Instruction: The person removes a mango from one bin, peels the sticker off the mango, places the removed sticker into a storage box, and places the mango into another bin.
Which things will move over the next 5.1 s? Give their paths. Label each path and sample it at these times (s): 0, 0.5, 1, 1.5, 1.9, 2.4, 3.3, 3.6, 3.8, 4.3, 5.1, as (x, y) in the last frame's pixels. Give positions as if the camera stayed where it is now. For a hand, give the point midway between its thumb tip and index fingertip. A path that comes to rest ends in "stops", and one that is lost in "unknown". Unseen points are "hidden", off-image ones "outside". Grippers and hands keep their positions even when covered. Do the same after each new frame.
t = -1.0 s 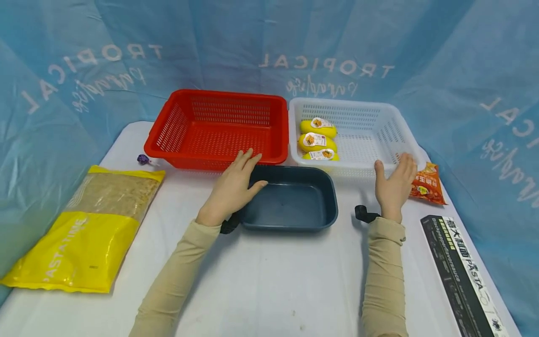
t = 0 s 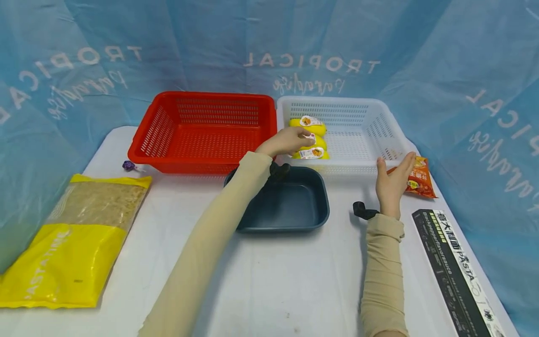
yellow mango: (312, 154) (312, 154) (312, 154) (312, 154) (319, 154) (324, 145) (316, 148) (312, 159) (311, 175) (297, 197) (283, 238)
white fruit sticker: (310, 153) (310, 153) (310, 153) hidden hidden hidden (314, 139) (311, 151) (310, 165) (295, 188) (284, 229)
left hand: (306, 140) (312, 138) (315, 145) (315, 152) (322, 151) (325, 139) (311, 146) (308, 159) (306, 172) (293, 195) (279, 237)

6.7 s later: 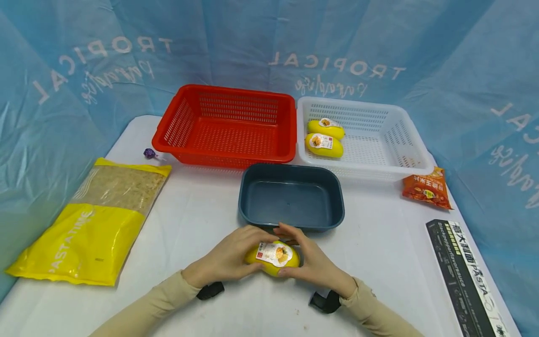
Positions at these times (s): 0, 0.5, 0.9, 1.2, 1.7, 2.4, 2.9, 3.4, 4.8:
white fruit sticker: (275, 254) (272, 251) (280, 250) (281, 254) (278, 253) (273, 224) (291, 178) (278, 177) hidden
left hand: (266, 252) (266, 249) (281, 241) (288, 240) (283, 239) (269, 215) (282, 178) (277, 177) (283, 195)

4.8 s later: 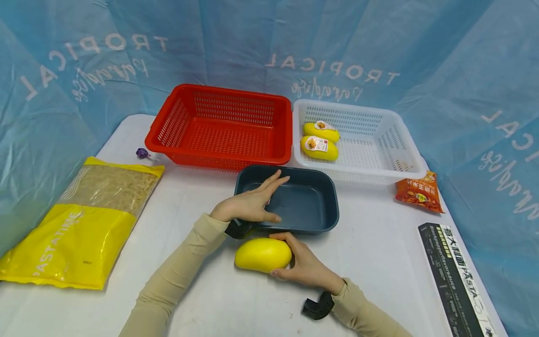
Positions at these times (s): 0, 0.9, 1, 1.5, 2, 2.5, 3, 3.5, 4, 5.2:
yellow mango: (264, 255) (263, 255) (263, 255) (262, 255) (262, 255) (256, 241) (260, 166) (252, 137) (247, 133) (242, 153)
left hand: (279, 197) (189, 132) (177, 129) (155, 131) (160, 133) stops
right hand: (263, 252) (263, 253) (262, 253) (262, 255) (262, 254) (258, 240) (261, 168) (253, 139) (246, 132) (236, 151)

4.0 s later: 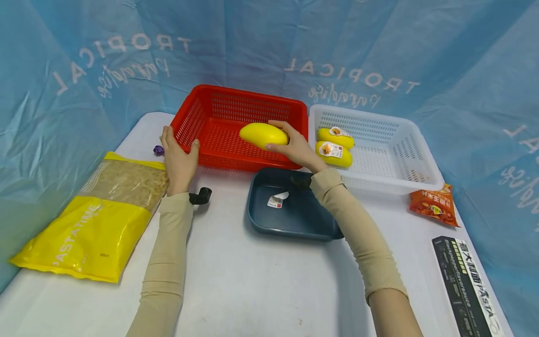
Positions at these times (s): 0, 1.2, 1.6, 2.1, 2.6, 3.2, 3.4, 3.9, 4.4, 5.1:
yellow mango: (264, 136) (257, 155) stops
right hand: (262, 135) (251, 152) (253, 150) (254, 153) (269, 168) (294, 174) (312, 166) (395, 150) (426, 167) (423, 172)

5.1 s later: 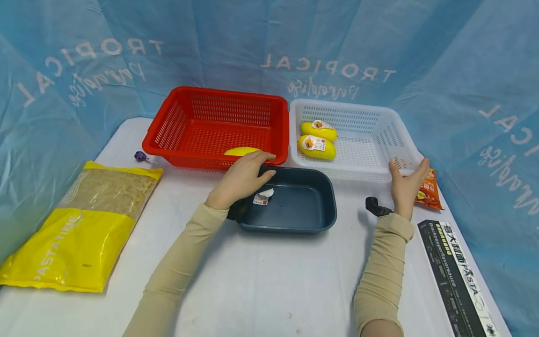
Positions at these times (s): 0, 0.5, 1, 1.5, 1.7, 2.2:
left hand: (269, 166) (299, 149) (315, 131) (316, 129) (317, 133) (320, 139)

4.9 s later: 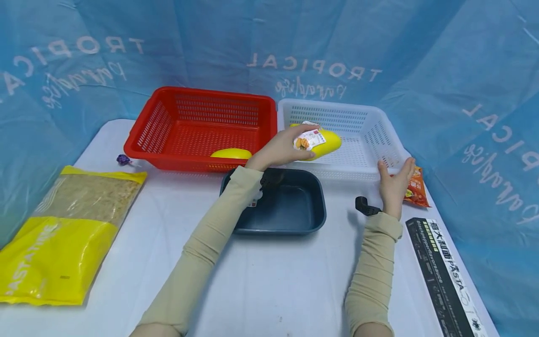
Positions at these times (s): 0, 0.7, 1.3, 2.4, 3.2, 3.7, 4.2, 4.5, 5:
yellow mango: (317, 143) (303, 180) (287, 239) (263, 258) (258, 260) stops
white fruit sticker: (309, 140) (294, 178) (277, 238) (258, 257) (257, 266) (256, 262) stops
left hand: (309, 143) (295, 181) (280, 239) (258, 258) (254, 263) (248, 260) (243, 249) (240, 247) (249, 251)
right hand: (392, 159) (391, 159) (390, 159) (348, 150) (269, 235) (252, 257) stops

